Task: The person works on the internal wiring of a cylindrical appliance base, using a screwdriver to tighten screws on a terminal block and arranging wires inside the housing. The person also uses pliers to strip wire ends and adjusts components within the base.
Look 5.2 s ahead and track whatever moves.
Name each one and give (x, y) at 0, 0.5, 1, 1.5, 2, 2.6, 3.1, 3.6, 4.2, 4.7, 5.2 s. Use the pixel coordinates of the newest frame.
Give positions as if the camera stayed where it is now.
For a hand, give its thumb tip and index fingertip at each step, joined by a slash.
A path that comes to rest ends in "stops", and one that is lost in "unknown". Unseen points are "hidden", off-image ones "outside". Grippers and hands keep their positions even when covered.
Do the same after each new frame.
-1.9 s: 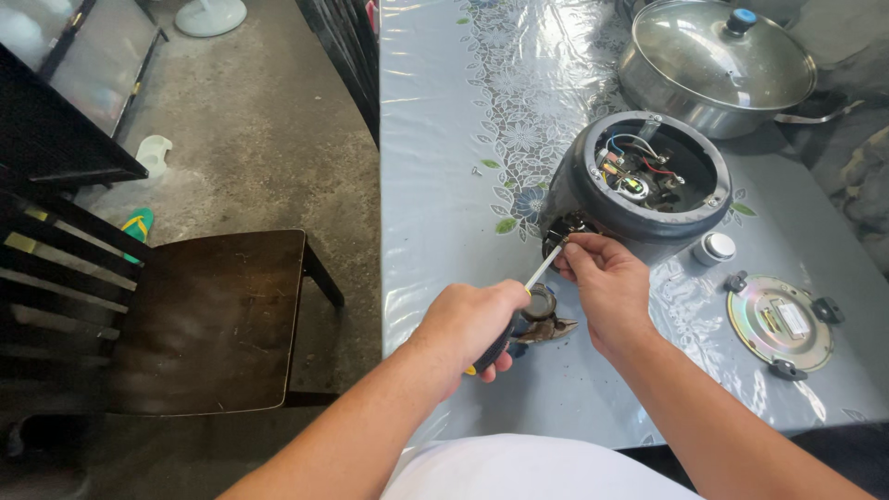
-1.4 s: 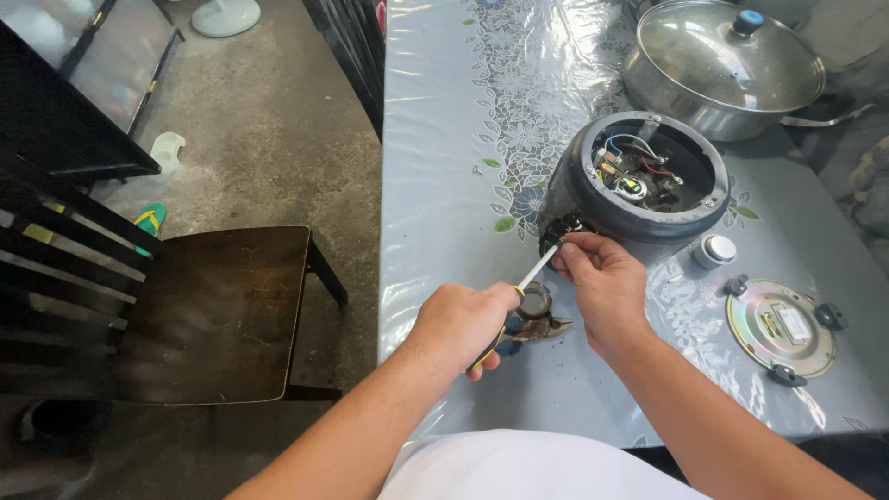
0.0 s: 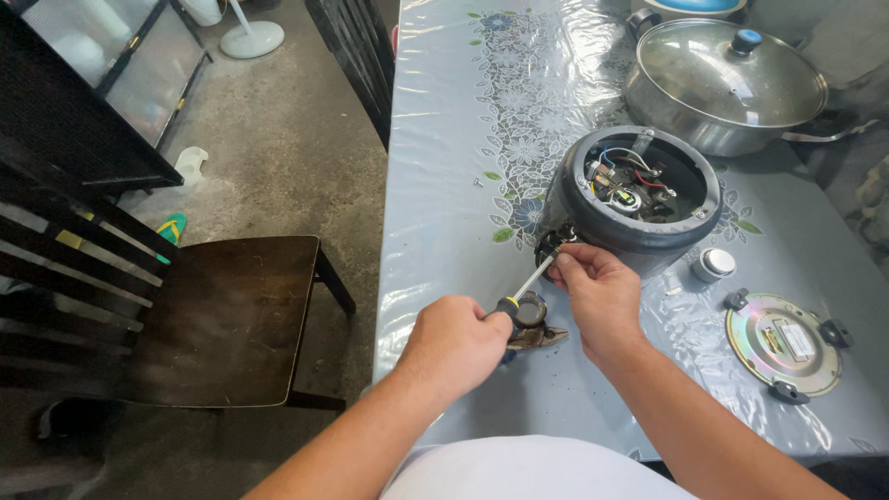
black and yellow screwdriver: (501, 311) (499, 312) (500, 311) (502, 310) (498, 308) (494, 310) (497, 305) (505, 301) (514, 303) (511, 282) (506, 280)
left hand: (501, 322)/(486, 341) (507, 325)/(489, 329) (509, 325)/(483, 318) (511, 327)/(478, 322) (505, 328)/(482, 316) (500, 333)/(478, 319) (504, 315)/(482, 316) (501, 302)/(495, 313) (509, 305)/(506, 318) (506, 307)/(507, 294) (505, 279)/(505, 279)
right hand: (561, 258)/(559, 251) (563, 260)/(561, 253) (567, 261)/(565, 253) (568, 258)/(566, 252) (565, 263)/(564, 256) (566, 265)/(565, 259) (587, 250)/(568, 261) (582, 263)/(573, 266) (585, 246)/(574, 259) (581, 243)/(565, 259) (576, 249)/(573, 260)

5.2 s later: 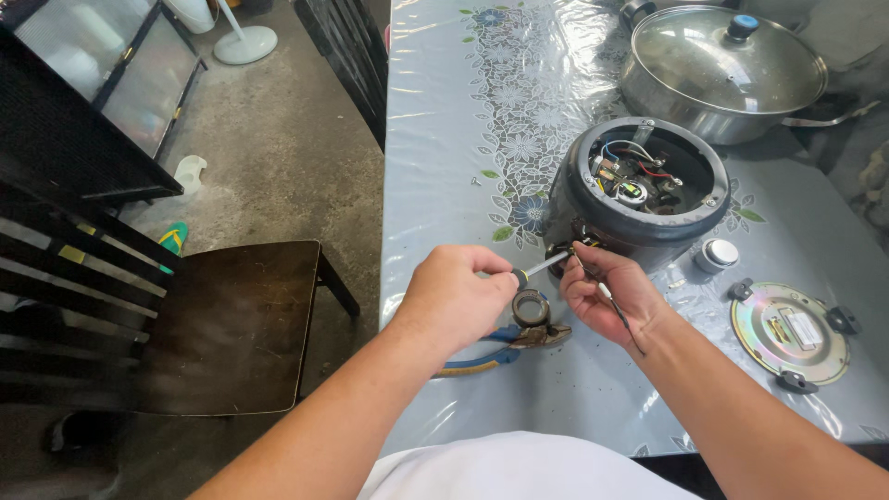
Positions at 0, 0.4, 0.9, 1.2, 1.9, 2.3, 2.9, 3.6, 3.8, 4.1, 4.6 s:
black and yellow screwdriver: (511, 281) (511, 278) (515, 286) (514, 281) (511, 273) (500, 280) (488, 273) hidden hidden hidden hidden
left hand: (510, 279)/(510, 279) (514, 290)/(507, 289) (513, 280)/(515, 297) (516, 283)/(513, 297) (513, 296)/(501, 301) (487, 296)/(485, 286) (514, 281)/(516, 227) (580, 231)/(576, 230) (570, 226)/(572, 225) (576, 234)/(564, 223) (574, 253)/(564, 220)
right hand: (579, 245)/(577, 256) (584, 245)/(579, 256) (590, 242)/(578, 261) (581, 247)/(575, 262) (584, 247)/(575, 263) (592, 243)/(581, 262) (597, 271)/(585, 270) (623, 282)/(620, 291) (611, 297)/(589, 317) (634, 307)/(627, 311) (632, 299)/(609, 292)

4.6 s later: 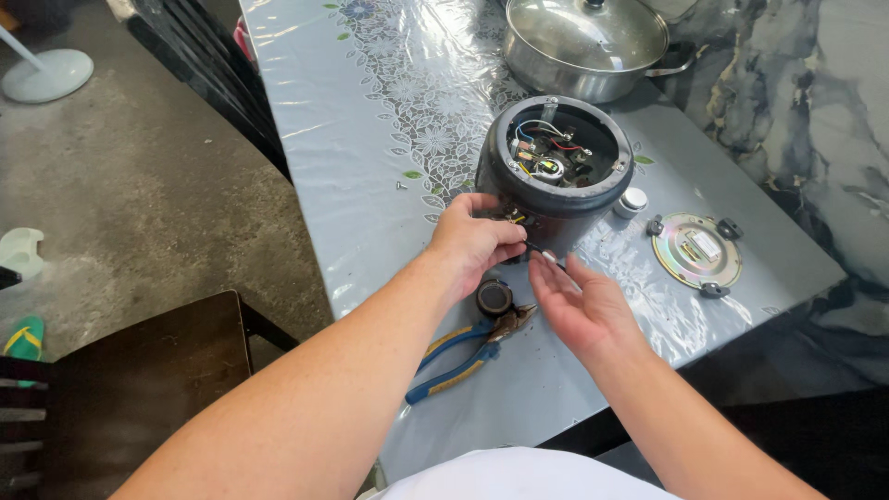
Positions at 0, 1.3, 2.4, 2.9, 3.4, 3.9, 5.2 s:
dark cylindrical appliance body: (554, 174) (554, 174) (554, 174) (554, 174) (546, 176) (544, 179) (538, 185)
left hand: (519, 232)/(497, 203) (496, 220)/(492, 207) (502, 247)/(498, 221) (501, 260)/(501, 242) (508, 265)/(506, 252) (515, 254)/(507, 243) (503, 231)/(504, 222)
right hand: (575, 258)/(553, 258) (539, 231)/(512, 242) (529, 227)/(513, 243) (513, 238)/(504, 270) (536, 233)/(536, 200) (543, 231)/(522, 214) (545, 195)/(523, 186)

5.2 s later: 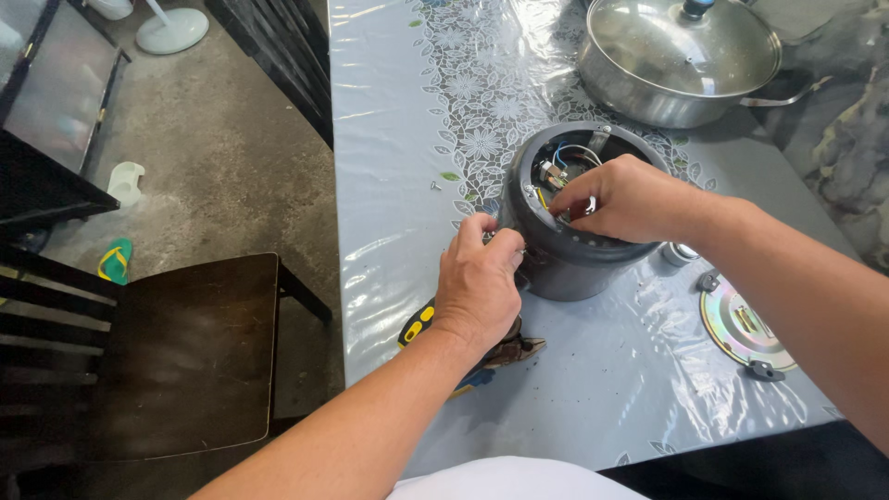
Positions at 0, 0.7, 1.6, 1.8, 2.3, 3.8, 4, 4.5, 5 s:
black power socket with wires: (500, 240) (510, 250) (515, 243) (514, 243) (519, 248) (508, 235) (508, 236) (501, 239) (505, 227)
left hand: (516, 258)/(520, 250) (523, 253)/(520, 249) (532, 249)/(514, 230) (538, 254)/(502, 235) (519, 263)/(512, 252) (522, 244)/(510, 228) (520, 240)/(512, 231) (522, 245)/(515, 232) (522, 239)/(506, 217)
right hand: (577, 227)/(555, 212) (575, 230)/(560, 224) (587, 224)/(583, 218) (588, 222)/(584, 210) (602, 224)/(602, 214) (602, 212)/(607, 200) (604, 211)/(610, 200) (609, 204)/(618, 197) (613, 211)/(629, 208)

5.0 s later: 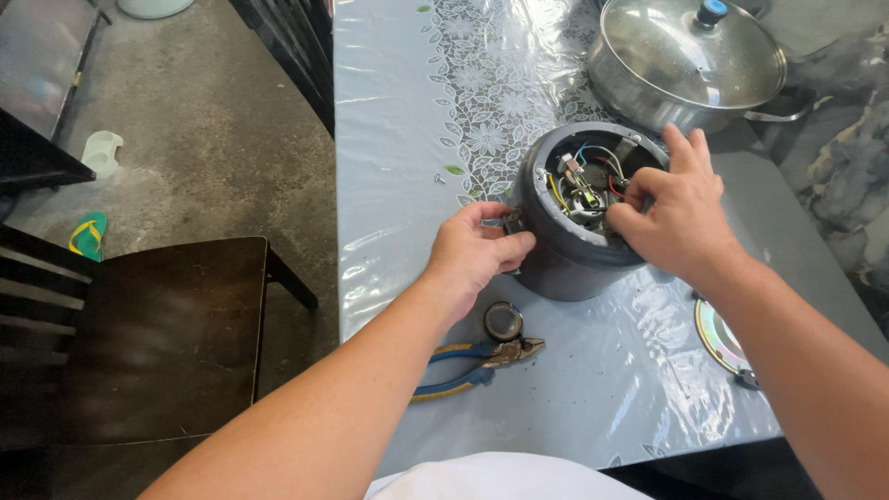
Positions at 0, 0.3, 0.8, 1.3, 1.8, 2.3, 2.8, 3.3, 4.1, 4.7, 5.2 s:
dark cylindrical appliance body: (593, 210) (592, 210) (585, 223) (581, 225) (587, 228) (598, 226) stops
left hand: (530, 237)/(513, 214) (535, 242)/(521, 209) (521, 249)/(509, 221) (528, 244)/(515, 253) (554, 221)/(508, 249) (546, 219)/(516, 250) (543, 217)/(524, 249) (540, 217)/(520, 253) (539, 217)/(525, 253) (539, 215)/(531, 241) (541, 215)/(534, 243)
right hand: (620, 214)/(636, 212) (625, 216)/(633, 216) (618, 239)/(632, 242) (621, 238)/(639, 242) (615, 242)/(625, 241) (561, 225)/(554, 218) (541, 230)/(543, 212) (551, 210)/(557, 188) (533, 227)/(536, 226) (543, 229)/(528, 210) (539, 226)/(523, 227)

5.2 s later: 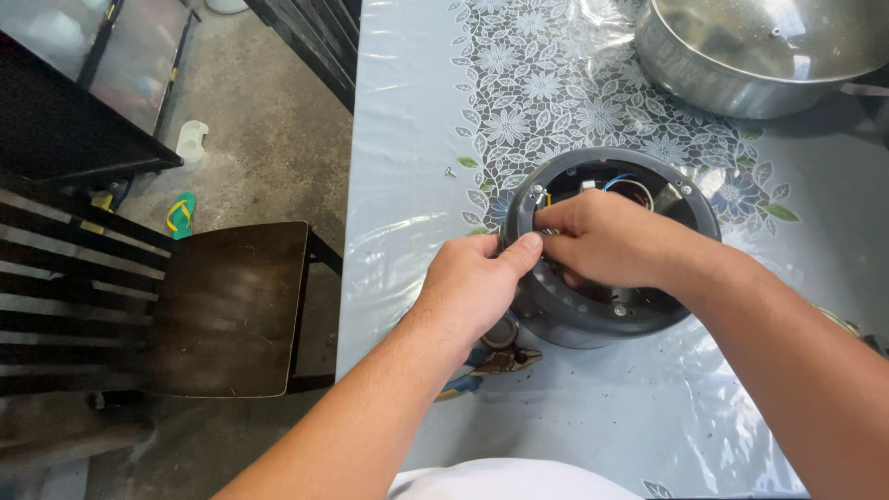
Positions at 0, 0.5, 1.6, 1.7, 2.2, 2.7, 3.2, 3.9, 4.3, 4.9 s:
dark cylindrical appliance body: (608, 246) (610, 249) (616, 252) (619, 253) (606, 258) (589, 267) (559, 278) (566, 272) (569, 277) (559, 299)
black power socket with wires: hidden hidden hidden hidden hidden (521, 251) (534, 267) (626, 264) (623, 269) (571, 279)
left hand: (536, 239)/(532, 267) (536, 240)/(531, 266) (512, 251)/(518, 246) (509, 251)/(508, 236) (514, 249)/(525, 231) (502, 273)/(524, 248) (420, 165)/(427, 165) (415, 169)/(424, 174) (433, 145)/(428, 141) (564, 241)/(583, 167)
right hand: (540, 246)/(526, 244) (545, 251)/(534, 233) (545, 251)/(543, 237) (547, 250)/(543, 238) (521, 224)/(521, 242) (507, 275)/(509, 259) (554, 288)/(557, 273) (628, 318)/(634, 263) (623, 328)/(629, 262) (585, 333)/(591, 281)

